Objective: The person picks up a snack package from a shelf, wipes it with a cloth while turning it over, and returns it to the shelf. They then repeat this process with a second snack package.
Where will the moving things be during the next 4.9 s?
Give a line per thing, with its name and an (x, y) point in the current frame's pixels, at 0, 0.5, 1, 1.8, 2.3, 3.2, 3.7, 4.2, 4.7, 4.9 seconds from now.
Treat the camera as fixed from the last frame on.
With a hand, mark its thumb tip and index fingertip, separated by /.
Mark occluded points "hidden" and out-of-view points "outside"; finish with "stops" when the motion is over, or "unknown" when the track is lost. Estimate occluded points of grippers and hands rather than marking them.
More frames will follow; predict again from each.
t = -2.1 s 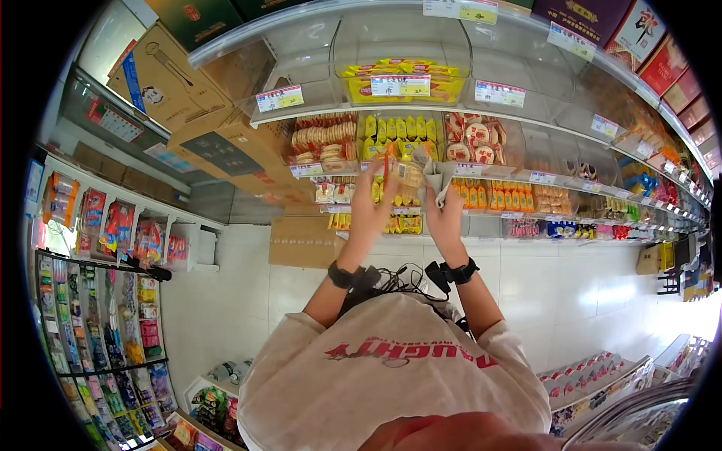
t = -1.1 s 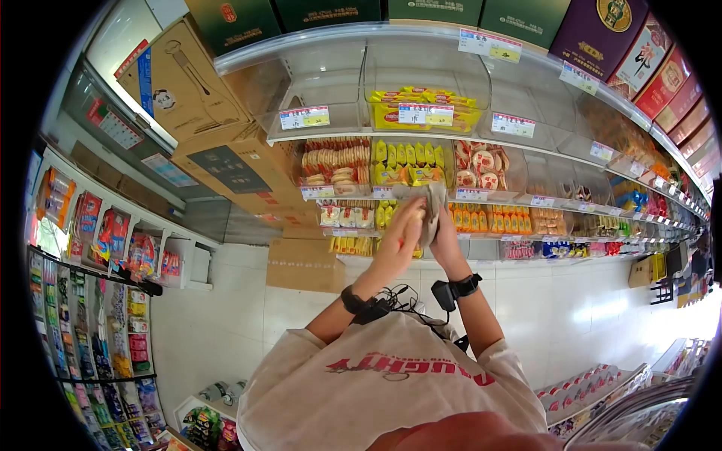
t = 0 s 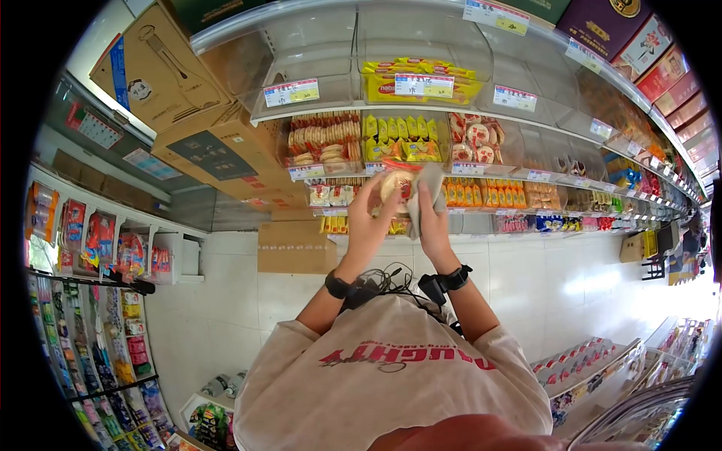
gray cleaning cloth: (425, 194) (416, 198) (399, 208) (491, 234) (519, 236) (449, 189) (470, 200) (504, 181) (505, 150) (508, 146)
round rice cracker packet with red trim: (397, 187) (372, 199) (360, 203) (469, 235) (501, 242) (436, 203) (458, 178) (493, 156) (490, 134) (487, 136)
left hand: (399, 195)/(386, 172) (368, 197)/(363, 176) (355, 204)/(353, 192) (480, 230)/(474, 213) (514, 245)/(510, 234) (435, 192)/(443, 192) (455, 168)/(458, 167) (488, 162)/(484, 156) (484, 143)/(475, 131) (486, 143)/(475, 130)
right hand: (420, 188)/(415, 185) (417, 191)/(411, 185) (394, 197)/(390, 198) (491, 222)/(483, 220) (521, 227)/(513, 223) (444, 197)/(447, 183) (481, 189)/(468, 189) (506, 173)/(499, 173) (503, 159)/(502, 149) (504, 156)/(503, 149)

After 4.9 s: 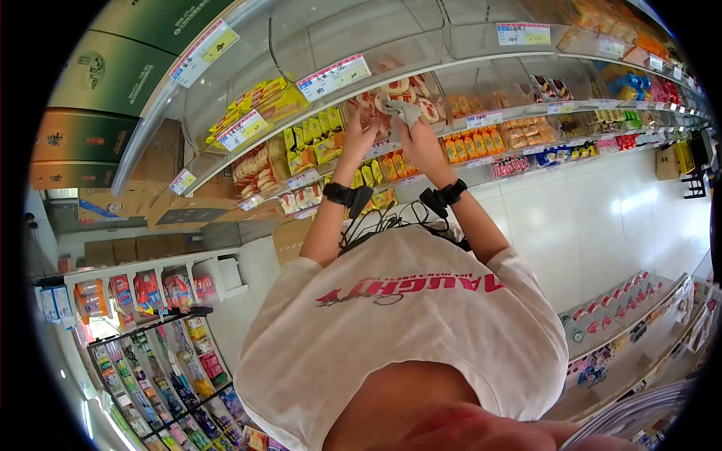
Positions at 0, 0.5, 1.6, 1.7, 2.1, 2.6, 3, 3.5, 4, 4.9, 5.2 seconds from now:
gray cleaning cloth: (404, 110) (393, 116) (247, 180) (246, 177) (257, 180) (243, 174) (256, 199) (258, 219) (287, 215) (346, 209) (328, 219)
round rice cracker packet with red trim: hidden hidden hidden hidden hidden (247, 184) (239, 201) (241, 219) (249, 213) (305, 210) (308, 216)
left hand: (379, 116)/(369, 104) (335, 148)/(343, 144) (237, 187)/(239, 184) (243, 184)/(245, 183) (256, 183)/(257, 183) (234, 179)/(236, 178) (224, 199)/(228, 196) (231, 218)/(235, 210) (248, 219)/(247, 204) (303, 224)/(298, 200) (305, 233)/(302, 209)
right hand: (399, 126)/(399, 116) (391, 121)/(396, 121) (247, 187)/(255, 185) (245, 185)/(251, 181) (259, 185)/(266, 182) (242, 182)/(249, 179) (246, 191)/(254, 192) (249, 215)/(256, 211) (277, 207)/(281, 198) (345, 198)/(343, 190) (317, 205)/(321, 199)

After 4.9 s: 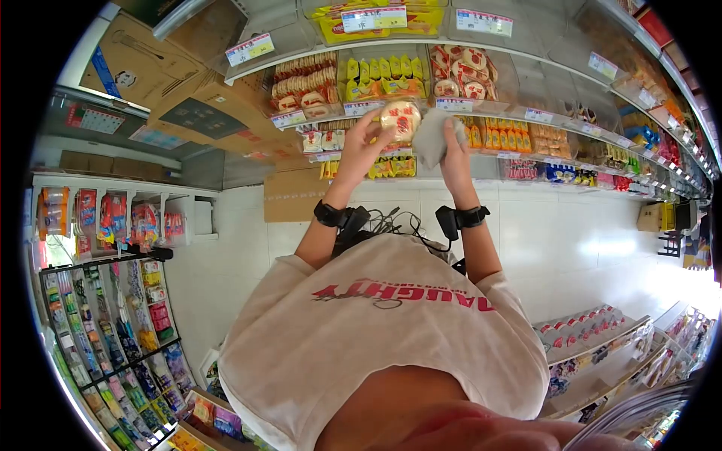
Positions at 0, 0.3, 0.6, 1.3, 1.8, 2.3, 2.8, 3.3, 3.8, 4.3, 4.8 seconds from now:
gray cleaning cloth: (435, 136) (416, 139) (398, 143) (400, 139) (402, 123) (393, 145) (386, 132) (378, 109) (337, 134) (353, 119) (341, 128)
round rice cracker packet with red trim: (399, 121) (395, 129) (380, 127) (380, 126) (385, 129) (371, 132) (364, 120) (351, 127) (333, 141) (332, 132) (315, 152)
left hand: (396, 132)/(389, 111) (391, 144)/(388, 122) (373, 136)/(371, 120) (370, 141)/(364, 121) (377, 136)/(380, 120) (360, 126)/(362, 131) (359, 124)/(357, 107) (314, 117)/(356, 123) (311, 118)/(348, 127) (331, 130)/(345, 128) (292, 138)/(312, 122)
right hand: (443, 124)/(436, 119) (416, 119)/(413, 119) (391, 127)/(392, 131) (401, 127)/(400, 122) (388, 144)/(387, 139) (388, 135)/(385, 132) (371, 143)/(378, 127) (358, 138)/(367, 126) (341, 148)/(338, 123) (356, 125)/(356, 125) (327, 131)/(331, 124)

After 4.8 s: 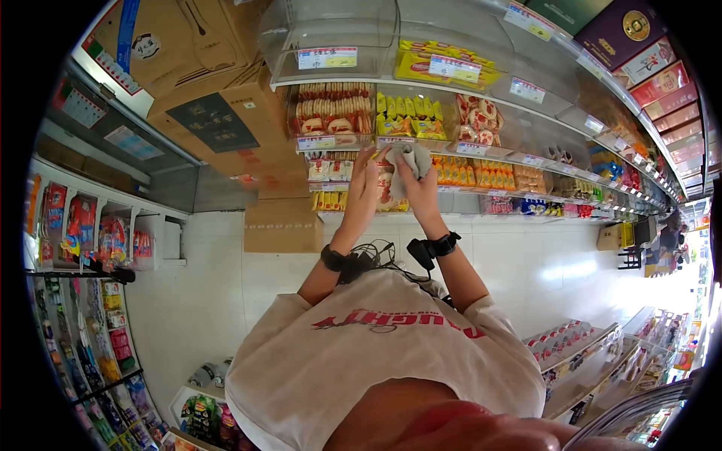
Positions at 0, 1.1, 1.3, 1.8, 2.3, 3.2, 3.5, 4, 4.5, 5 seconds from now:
gray cleaning cloth: (411, 161) (504, 205) (520, 209) (525, 207) (491, 185) (506, 160) (522, 160) (526, 149) (531, 155) (506, 134)
round rice cracker packet with red trim: (385, 182) (487, 196) (505, 200) (502, 186) (471, 172) (495, 177) (506, 156) (507, 134) (515, 119) hidden
left hand: (373, 164)/(384, 151) (481, 190)/(475, 181) (510, 202)/(500, 186) (503, 186)/(494, 169) (476, 166)/(467, 159) (499, 170)/(502, 165) (499, 144)/(502, 144) (508, 137)/(507, 129) (523, 119)/(515, 108) (492, 133)/(487, 125)
right hand: (398, 162)/(398, 156) (504, 197)/(498, 193) (518, 204)/(513, 200) (531, 202)/(523, 196) (482, 180)/(476, 178) (501, 168)/(504, 156) (520, 169)/(523, 153) (524, 155)/(523, 145) (529, 155)/(522, 155) (502, 135)/(500, 139)

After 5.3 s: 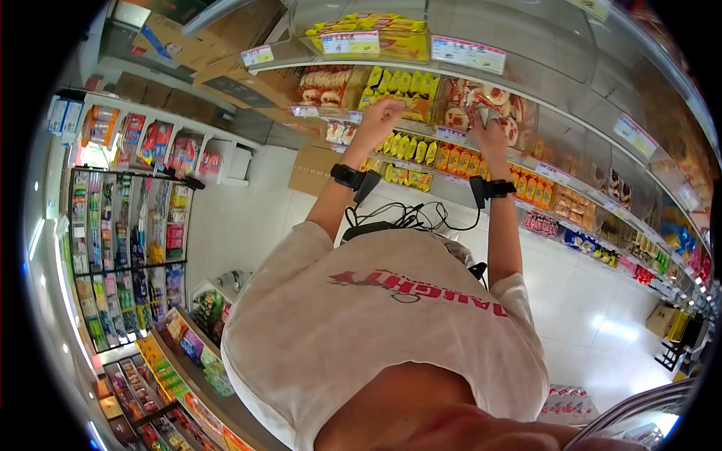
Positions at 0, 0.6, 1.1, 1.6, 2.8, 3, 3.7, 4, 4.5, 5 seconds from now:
gray cleaning cloth: (485, 115) (374, 111) (320, 96) (322, 90) (303, 127) (314, 127) (387, 194) (401, 211) (384, 209) (388, 200)
round rice cracker packet with red trim: hidden hidden (324, 96) hidden (288, 123) (296, 117) (369, 164) (387, 172) (381, 180) (369, 185)
left hand: (401, 112)/(403, 105) (309, 92)/(314, 92) (321, 93)/(321, 87) (323, 98)/(323, 96) (281, 110)/(290, 110) (284, 116)/(296, 114) (363, 158)/(370, 147) (380, 183)/(385, 158) (369, 193)/(373, 159) (363, 201)/(374, 166)
right hand: (474, 113)/(485, 123) (379, 99)/(384, 105) (314, 89)/(322, 97) (313, 92)/(327, 98) (295, 112)/(303, 114) (307, 117)/(315, 119) (380, 178)/(388, 173) (398, 197)/(402, 191) (384, 192)/(393, 179) (397, 183)/(397, 177)

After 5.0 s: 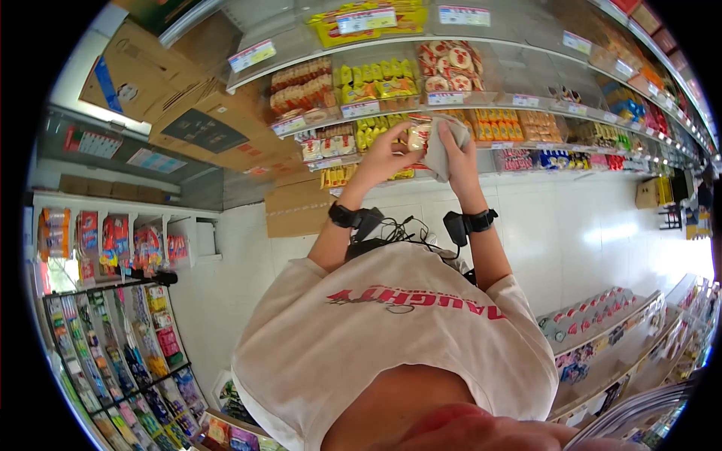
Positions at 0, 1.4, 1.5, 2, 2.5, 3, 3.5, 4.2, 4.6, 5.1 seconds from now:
gray cleaning cloth: (444, 144) (434, 140) (438, 136) (415, 127) (423, 117) (422, 166) (407, 162) (385, 173) (401, 165) (494, 167)
round rice cracker packet with red trim: (421, 139) (409, 126) (406, 126) (397, 134) (397, 140) (397, 145) (371, 145) (339, 148) (380, 144) (479, 153)
left hand: (423, 154)/(415, 123) (399, 119)/(393, 109) (394, 120)/(389, 112) (385, 117)/(405, 124) (418, 142)/(421, 132) (391, 135)/(393, 133) (367, 141)/(366, 132) (336, 154)/(329, 141) (378, 147)/(370, 137) (481, 157)/(473, 137)
right hand: (452, 122)/(442, 123) (428, 128)/(426, 123) (431, 126)/(428, 120) (413, 146)/(417, 123) (415, 127)/(413, 115) (424, 143)/(413, 149) (408, 144)/(401, 145) (377, 162)/(377, 159) (396, 152)/(397, 151) (502, 147)/(491, 146)

